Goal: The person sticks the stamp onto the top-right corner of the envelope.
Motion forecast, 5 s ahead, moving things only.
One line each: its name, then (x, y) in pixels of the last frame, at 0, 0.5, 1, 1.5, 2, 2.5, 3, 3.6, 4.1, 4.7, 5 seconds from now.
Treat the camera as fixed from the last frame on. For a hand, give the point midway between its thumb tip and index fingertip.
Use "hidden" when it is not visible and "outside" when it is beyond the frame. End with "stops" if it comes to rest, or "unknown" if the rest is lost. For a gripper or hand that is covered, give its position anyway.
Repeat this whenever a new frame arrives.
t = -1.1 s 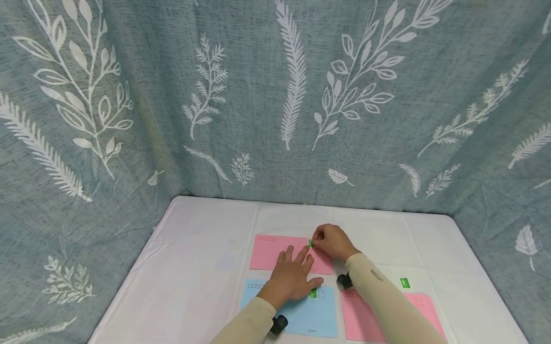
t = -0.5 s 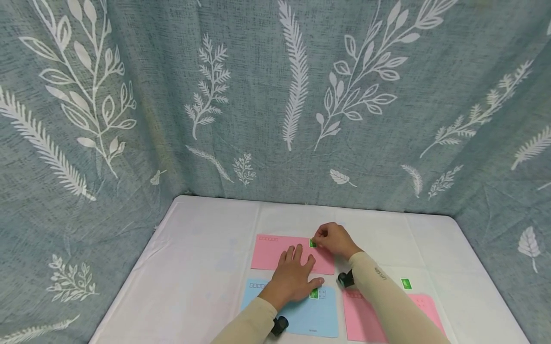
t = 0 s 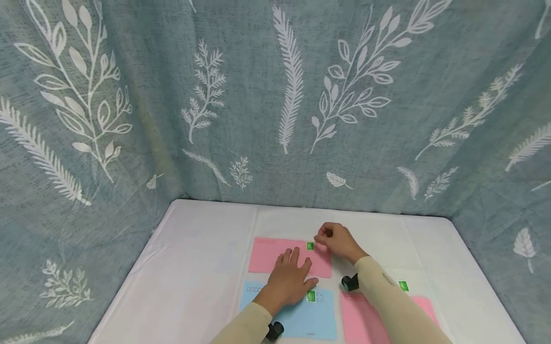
green postage stamp: (404, 286) (404, 286) (404, 286) (404, 286) (404, 286) (406, 284) (406, 283) (408, 281) (412, 296) stops
left hand: (301, 265) (306, 266) (362, 342) outside outside outside (384, 343) (391, 341) (396, 339) outside outside
right hand: (306, 235) (319, 242) (330, 252) (357, 255) (385, 264) (389, 276) (390, 275) (392, 271) (396, 284) stops

